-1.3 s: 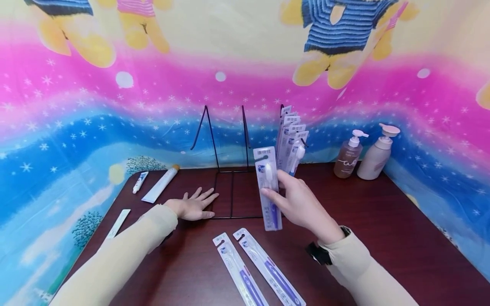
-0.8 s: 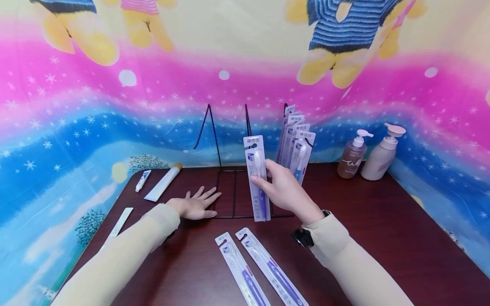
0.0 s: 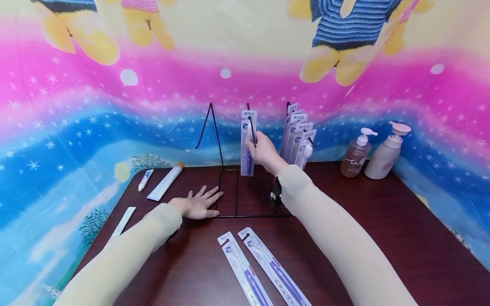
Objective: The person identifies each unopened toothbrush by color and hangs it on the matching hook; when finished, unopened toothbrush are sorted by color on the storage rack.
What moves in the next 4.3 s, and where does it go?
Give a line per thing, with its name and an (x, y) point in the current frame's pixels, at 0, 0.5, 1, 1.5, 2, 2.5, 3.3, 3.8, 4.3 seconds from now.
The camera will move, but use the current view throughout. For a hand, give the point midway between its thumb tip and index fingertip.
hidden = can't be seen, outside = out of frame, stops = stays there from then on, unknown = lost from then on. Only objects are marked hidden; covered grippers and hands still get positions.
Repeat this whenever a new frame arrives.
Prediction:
packaged purple toothbrush: (273, 267) (273, 267) (273, 267) (273, 268) (288, 257) (280, 225) (257, 176) stops
right hand: (244, 139) (243, 134) (247, 168) (262, 262) (281, 252) (280, 230) (249, 177) (247, 176) (248, 170)

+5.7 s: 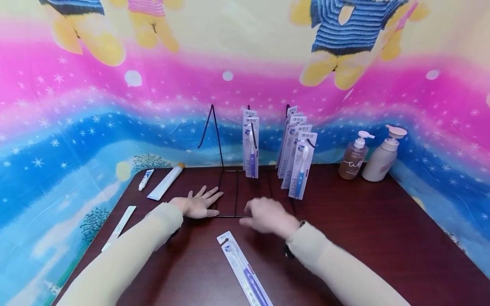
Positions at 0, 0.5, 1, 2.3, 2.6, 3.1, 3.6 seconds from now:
packaged purple toothbrush: (245, 271) (248, 270) (269, 252) (256, 172) (253, 165) (252, 157) (250, 156)
right hand: (239, 218) (244, 269) (261, 248) (250, 176) (246, 165) (246, 161) unknown

